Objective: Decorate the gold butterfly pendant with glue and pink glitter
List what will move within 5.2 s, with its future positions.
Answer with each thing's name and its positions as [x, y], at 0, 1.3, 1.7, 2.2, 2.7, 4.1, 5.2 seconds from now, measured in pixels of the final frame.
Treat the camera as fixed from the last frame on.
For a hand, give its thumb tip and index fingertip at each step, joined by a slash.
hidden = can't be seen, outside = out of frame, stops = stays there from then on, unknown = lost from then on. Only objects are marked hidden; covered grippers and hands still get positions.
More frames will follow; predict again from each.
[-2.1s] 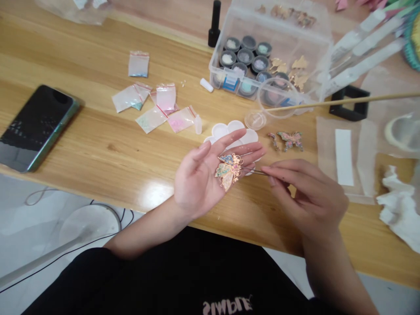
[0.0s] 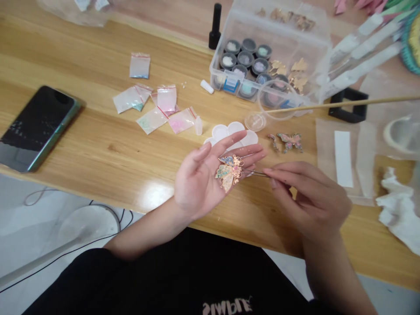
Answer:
gold butterfly pendant: [229, 171] [217, 164] [217, 164] [221, 165] [230, 173] stops
metal tweezers: [262, 174] [270, 158] [268, 158] [269, 166] [260, 172] stops
left hand: [211, 135]/[248, 134] [199, 132]/[225, 127] [201, 131]/[224, 127] [203, 134]/[230, 130] [209, 133]/[249, 133] stops
right hand: [271, 180]/[259, 173] [282, 162]/[269, 158] [279, 162]/[268, 158] [279, 170]/[270, 165] [269, 178]/[259, 170] stops

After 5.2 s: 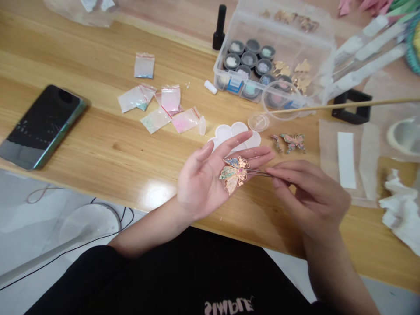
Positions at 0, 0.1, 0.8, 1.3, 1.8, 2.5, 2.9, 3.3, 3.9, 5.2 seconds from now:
gold butterfly pendant: [234, 173] [234, 173] [234, 174] [234, 174] [234, 174] [234, 174] [234, 174] [226, 168] [223, 164] [222, 164]
metal tweezers: [264, 174] [265, 173] [265, 173] [264, 173] [265, 175] [264, 175] [265, 175] [283, 158] [272, 160] [271, 158]
left hand: [214, 134]/[253, 131] [214, 133]/[253, 131] [214, 133]/[253, 130] [214, 133]/[253, 131] [215, 133]/[253, 131] [215, 133]/[253, 131] [214, 133]/[253, 131] [208, 132]/[241, 128] [201, 131]/[231, 128] [202, 132]/[233, 127]
right hand: [272, 179]/[264, 170] [272, 179]/[263, 171] [273, 179]/[266, 170] [272, 180]/[264, 171] [274, 181]/[266, 171] [273, 181]/[263, 173] [274, 181]/[263, 173] [295, 167]/[287, 159] [284, 164]/[271, 160] [283, 164]/[270, 159]

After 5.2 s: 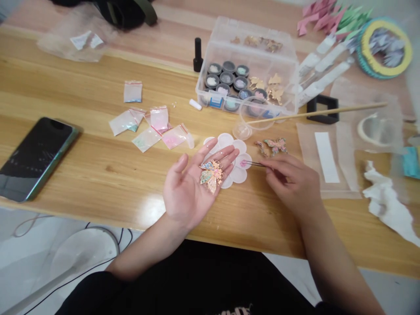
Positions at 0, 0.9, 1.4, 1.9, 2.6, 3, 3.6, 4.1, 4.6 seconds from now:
gold butterfly pendant: [211, 175] [211, 175] [211, 175] [211, 175] [210, 175] [211, 175] [218, 180] [221, 182] [221, 182]
metal tweezers: [258, 164] [257, 164] [257, 163] [257, 163] [256, 163] [257, 163] [253, 178] [249, 181] [249, 182]
left hand: [189, 148]/[217, 140] [188, 147]/[216, 139] [188, 147]/[214, 139] [188, 147]/[214, 138] [187, 148]/[218, 141] [187, 148]/[217, 141] [194, 148]/[226, 143] [198, 148]/[234, 142] [198, 147]/[234, 141]
right hand: [269, 167]/[257, 165] [268, 167]/[254, 164] [268, 167]/[256, 164] [268, 167]/[254, 163] [267, 167]/[254, 164] [268, 167]/[255, 164] [264, 182]/[254, 176] [258, 185]/[245, 177] [258, 186]/[245, 179]

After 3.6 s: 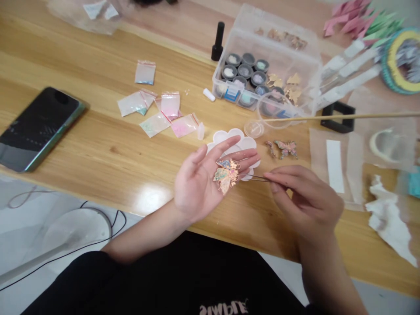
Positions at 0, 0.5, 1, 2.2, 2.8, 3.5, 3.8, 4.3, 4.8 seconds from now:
right hand: [271, 184]/[263, 176] [265, 186]/[254, 176] [264, 186]/[254, 178] [266, 186]/[257, 177] stops

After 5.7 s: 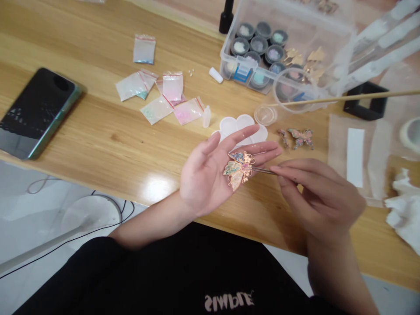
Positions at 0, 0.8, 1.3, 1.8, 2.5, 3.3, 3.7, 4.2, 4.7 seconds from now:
gold butterfly pendant: [238, 170] [238, 170] [238, 170] [238, 170] [238, 170] [218, 156] [214, 153] stops
metal tweezers: [268, 171] [268, 171] [267, 170] [267, 170] [270, 171] [284, 155] [277, 155] stops
left hand: [218, 124]/[259, 124] [219, 125]/[263, 127] [221, 125]/[263, 129] [219, 125]/[263, 128] [218, 127]/[262, 129] [193, 119]/[227, 115] [188, 116]/[220, 113] [189, 116]/[224, 113] [190, 118]/[224, 114]
right hand: [278, 178]/[271, 167] [279, 177]/[268, 169] [278, 176]/[266, 171] [279, 176]/[267, 171] [280, 177]/[269, 171] [298, 161]/[283, 157] [289, 161]/[273, 154] [290, 159]/[274, 154] [292, 160]/[277, 155]

